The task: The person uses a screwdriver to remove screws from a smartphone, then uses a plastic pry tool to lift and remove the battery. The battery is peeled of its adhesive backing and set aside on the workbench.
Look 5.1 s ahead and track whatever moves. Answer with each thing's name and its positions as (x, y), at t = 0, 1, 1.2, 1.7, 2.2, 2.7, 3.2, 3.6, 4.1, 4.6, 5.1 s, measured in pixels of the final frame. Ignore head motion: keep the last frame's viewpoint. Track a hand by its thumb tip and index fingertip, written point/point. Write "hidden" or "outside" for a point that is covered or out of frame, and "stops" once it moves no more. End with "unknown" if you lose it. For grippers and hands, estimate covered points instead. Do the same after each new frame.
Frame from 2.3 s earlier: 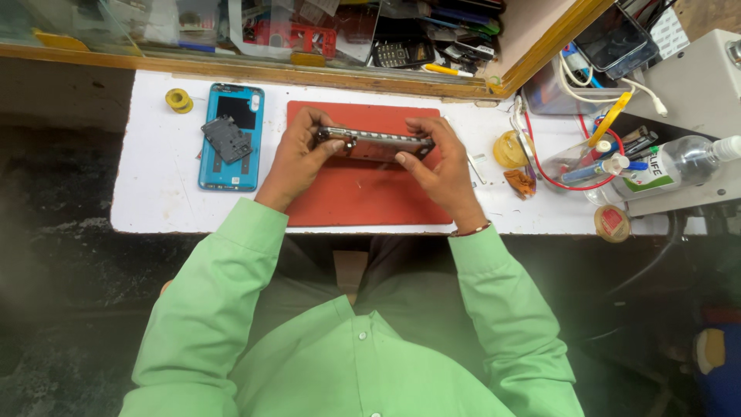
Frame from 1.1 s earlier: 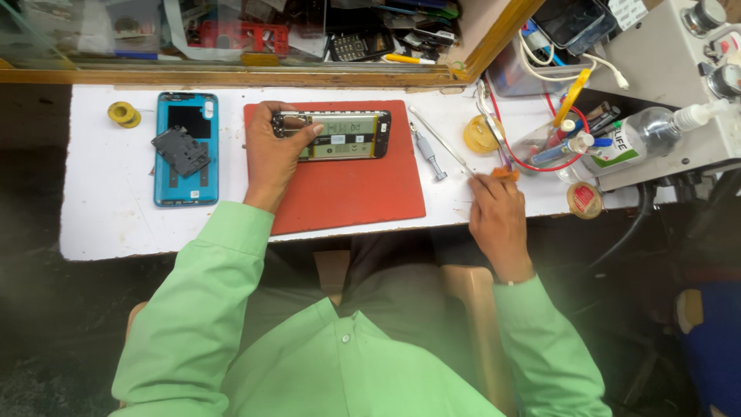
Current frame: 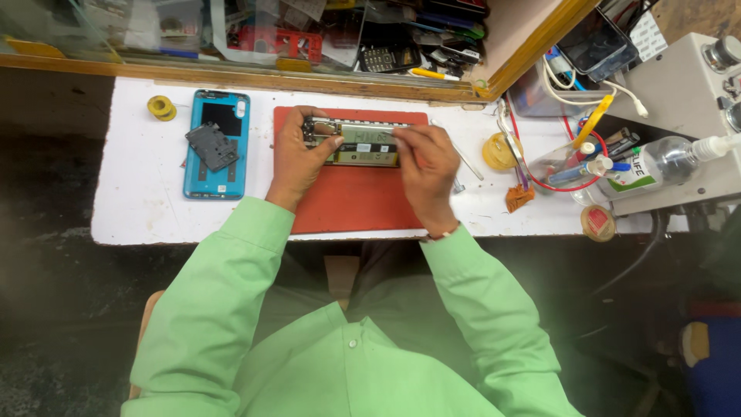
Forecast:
small flat metal pry tool: (383, 132) (367, 126) (389, 119) (374, 125) (376, 131) hidden hidden hidden hidden hidden hidden
left hand: (347, 132)/(329, 108) (345, 133)/(333, 112) (345, 134)/(334, 113) (346, 135)/(336, 115) (347, 134)/(336, 114) (347, 134)/(338, 112) (349, 145)/(348, 134) (352, 145)/(348, 137) (351, 142)/(349, 134) (352, 145)/(350, 137) (371, 161)/(351, 135)
right hand: (403, 143)/(401, 132) (384, 133)/(376, 127) (381, 134)/(378, 127) (380, 126)/(382, 120) (380, 138)/(382, 133) (381, 134)/(387, 128) (381, 135)/(386, 131) (381, 134)/(385, 131) (400, 143)/(400, 141) (397, 143)/(401, 135) (396, 137)/(399, 134)

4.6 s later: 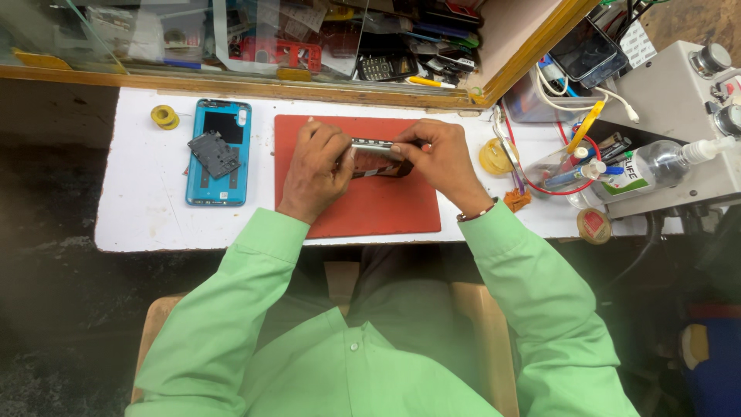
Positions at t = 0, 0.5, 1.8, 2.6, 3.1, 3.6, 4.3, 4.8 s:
left hand: (351, 151)/(349, 144) (370, 167)/(351, 142) (366, 164)/(353, 143) (367, 163)/(355, 144) (360, 163)/(356, 142) (358, 144)/(365, 141) (363, 152)/(356, 142) (362, 152)/(356, 140)
right hand: (396, 149)/(399, 141) (394, 144)/(397, 140) (373, 168)/(371, 145) (374, 164)/(373, 149) (370, 168)/(372, 147) (359, 171)/(370, 146) (357, 163)/(369, 149) (357, 161)/(370, 145)

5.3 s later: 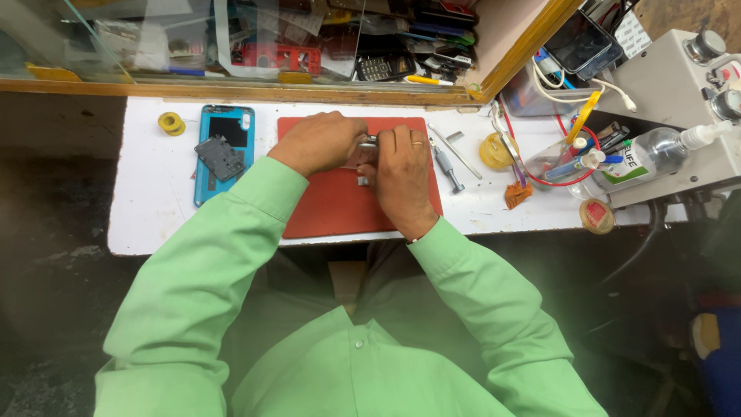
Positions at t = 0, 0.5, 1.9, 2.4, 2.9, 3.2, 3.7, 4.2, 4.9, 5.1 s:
clear spray bottle: (647, 155) (647, 155) (647, 155) (647, 155) (647, 155) (647, 155) (647, 155) (641, 166) (423, 343) (409, 338)
left hand: (360, 138)/(355, 139) (369, 141)/(362, 147) (368, 145)/(359, 144) (371, 144)/(371, 141) (367, 159)/(372, 137) (366, 139)/(368, 128) (363, 144)/(362, 129) (363, 147)/(363, 130) (370, 149)/(369, 133) (372, 149)/(370, 134)
right hand: (360, 168)/(377, 146) (362, 167)/(377, 139) (364, 164)/(379, 139) (370, 167)/(384, 142) (369, 164)/(383, 144) (416, 158)/(440, 131) (677, 123)/outside (685, 138)/outside (431, 283)/(427, 248) (408, 270)/(398, 238)

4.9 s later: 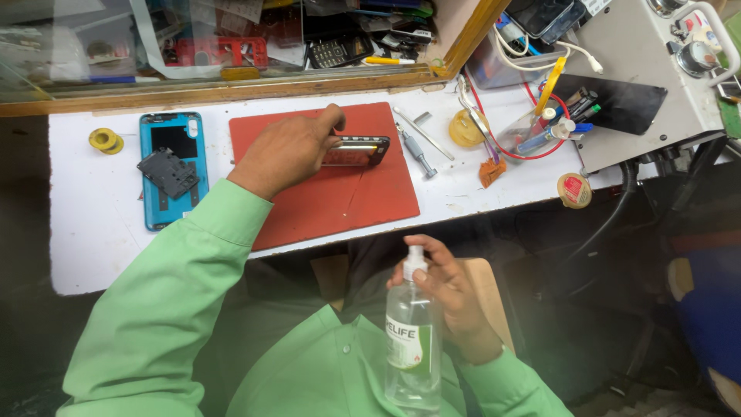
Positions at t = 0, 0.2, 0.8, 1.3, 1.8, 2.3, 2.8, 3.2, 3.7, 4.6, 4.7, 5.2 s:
clear spray bottle: (413, 338) (398, 335) (424, 229) (407, 222) (404, 229) (459, 207) (648, 157) (607, 133) stops
left hand: (336, 141)/(333, 124) (339, 141)/(333, 125) (344, 141)/(337, 125) (345, 142)/(340, 124) (345, 143)/(338, 125) (343, 139)/(340, 123) (334, 137)/(335, 133) (334, 139)/(332, 133) (336, 138)/(333, 133) (341, 147)/(331, 133) (340, 149)/(331, 134) (341, 156)/(332, 136)
right hand: (415, 275)/(407, 239) (390, 264)/(377, 232) (374, 170)/(364, 139) (361, 168)/(356, 136) (364, 164)/(360, 137) (479, 146)/(497, 105) (732, 122)/(737, 115) (660, 98)/(713, 77) (454, 175)/(489, 149) (339, 167)/(348, 137) (339, 163)/(348, 135) (337, 154)/(349, 139)

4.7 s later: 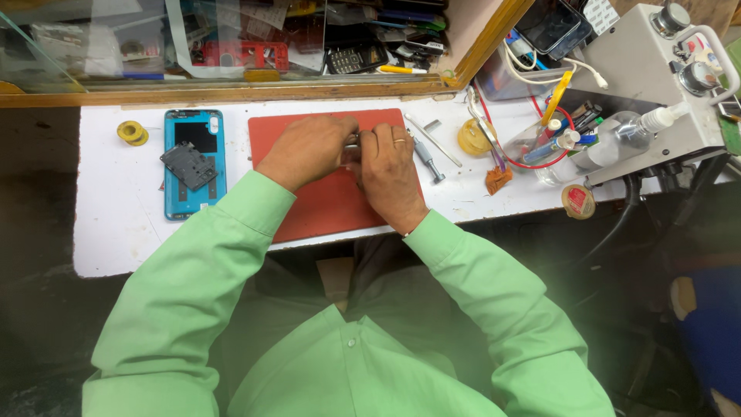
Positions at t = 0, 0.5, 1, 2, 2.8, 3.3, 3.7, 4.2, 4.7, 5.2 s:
opened smartphone body: (352, 148) (351, 152) (350, 148) (357, 142) (356, 141) (351, 132) (345, 134) (328, 137) stops
phone battery with yellow edges: (352, 153) (350, 151) (348, 148) (345, 152) (340, 171) (343, 176) (343, 176) (341, 170) (344, 143) (402, 109)
left hand: (351, 152)/(343, 137) (351, 158)/(344, 140) (350, 156)/(344, 136) (349, 157)/(344, 132) (336, 131)/(345, 126) (341, 121)/(343, 116) (334, 122)/(338, 117) (314, 183)/(307, 175) (359, 189)/(332, 156) (359, 187)/(331, 158)
right hand: (350, 166)/(360, 139) (347, 157)/(361, 142) (349, 158)/(359, 142) (349, 157)/(358, 148) (357, 166)/(357, 165) (362, 192)/(360, 182) (363, 193)/(360, 183) (360, 176)/(355, 166) (358, 137)/(360, 132) (411, 105)/(403, 96)

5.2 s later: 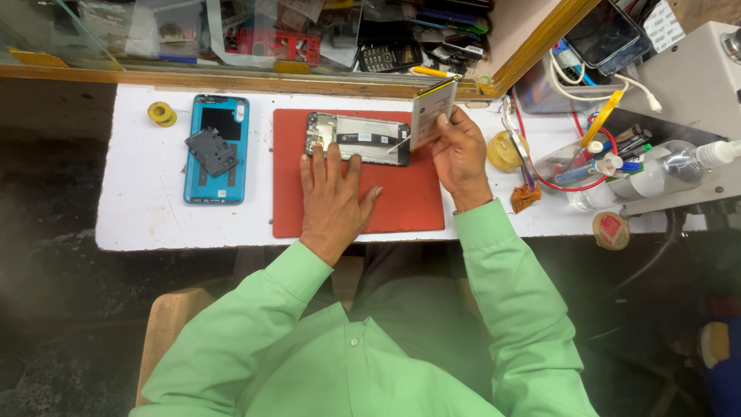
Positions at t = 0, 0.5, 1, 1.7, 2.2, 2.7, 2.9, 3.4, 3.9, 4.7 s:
phone battery with yellow edges: (432, 114) (510, 104) (412, 127) (390, 141) (391, 139) (408, 132) (407, 134) (406, 138) (405, 145) (419, 142)
left hand: (378, 189)/(353, 156) (374, 187)/(354, 153) (401, 189)/(388, 163) (399, 164)/(390, 156) (377, 160)/(366, 153) (385, 195)/(389, 143) (389, 213)/(392, 158) (407, 163)/(417, 103) (391, 152)/(390, 122) (409, 157)/(406, 150)
right hand: (441, 110)/(434, 100) (506, 121)/(472, 94) (420, 141)/(374, 130) (422, 149)/(369, 136) (425, 141)/(377, 140) (442, 131)/(371, 127) (442, 135)/(369, 134) (437, 140)/(398, 116) (439, 145)/(388, 134) (440, 150)/(401, 147)

